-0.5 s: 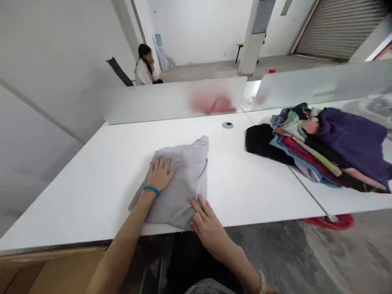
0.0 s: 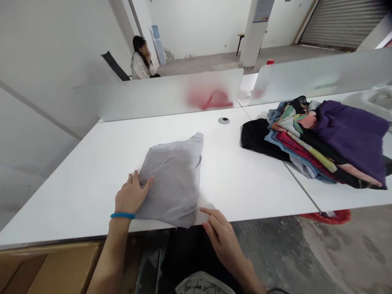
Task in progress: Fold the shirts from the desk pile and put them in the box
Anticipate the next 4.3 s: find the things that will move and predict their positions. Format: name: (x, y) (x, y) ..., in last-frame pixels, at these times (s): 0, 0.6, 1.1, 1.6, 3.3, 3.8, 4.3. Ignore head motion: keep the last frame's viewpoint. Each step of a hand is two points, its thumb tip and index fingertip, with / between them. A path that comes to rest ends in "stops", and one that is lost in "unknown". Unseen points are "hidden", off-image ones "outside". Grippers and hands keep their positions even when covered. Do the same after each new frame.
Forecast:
folded grey shirt: (171, 181) (172, 187) (170, 229) outside hidden hidden hidden
stack of colourful shirts: (337, 140) (337, 140) (337, 140) (337, 140) (337, 140) (340, 134) (350, 117)
left hand: (153, 177)/(136, 171) (148, 197)/(140, 202) (138, 254)/(151, 248) outside unknown
right hand: (205, 222)/(205, 232) (215, 232)/(209, 236) (210, 217)/(193, 234) (75, 240)/(99, 225) (270, 178)/(267, 188) (292, 155)/(290, 151) (345, 102)/(340, 100)

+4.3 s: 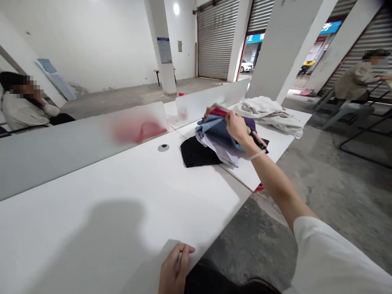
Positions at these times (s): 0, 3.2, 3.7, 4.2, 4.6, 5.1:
blue checked shirt: (216, 129) outside outside (67, 274) outside outside
stack of colourful shirts: (236, 127) (242, 145) stops
left hand: (187, 247)/(193, 254) outside outside unknown
right hand: (229, 119)/(227, 118) (127, 244)/(132, 255) (117, 224)/(122, 235) (217, 103)/(217, 110) outside/(159, 292) outside/(159, 282)

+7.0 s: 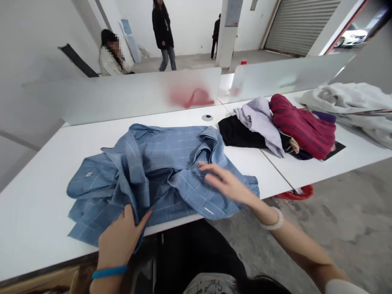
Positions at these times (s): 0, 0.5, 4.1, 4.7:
blue checked shirt: (160, 170) (161, 173) (164, 188) (161, 194)
right hand: (207, 178)/(201, 166) (211, 182)/(200, 177) (233, 183)/(221, 179) (181, 225)/(175, 227)

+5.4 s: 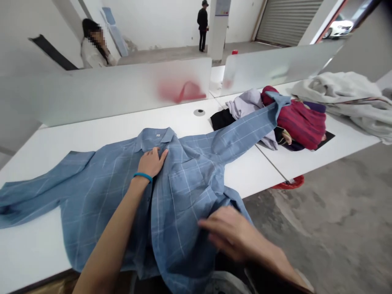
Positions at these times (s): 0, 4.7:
blue checked shirt: (153, 200) (160, 181)
left hand: (167, 152)/(160, 151) (155, 243)/(149, 222)
right hand: (214, 238)/(203, 228) (146, 126)/(147, 122)

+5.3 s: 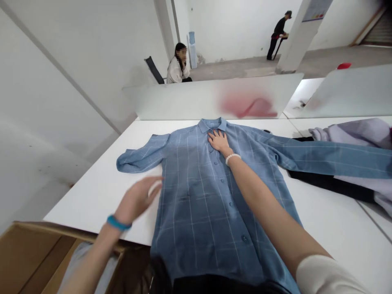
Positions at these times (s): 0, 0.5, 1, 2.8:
blue checked shirt: (214, 200) (217, 195) (221, 193) (219, 190)
right hand: (209, 137)/(208, 133) (211, 138)/(211, 133) (212, 138)/(211, 133) (218, 133)/(219, 128)

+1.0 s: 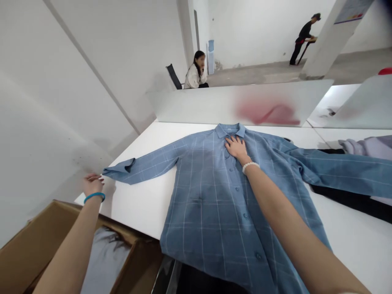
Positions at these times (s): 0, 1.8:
left hand: (98, 172)/(102, 173) (161, 160)/(158, 154)
right hand: (227, 143)/(226, 138) (233, 139)/(234, 134)

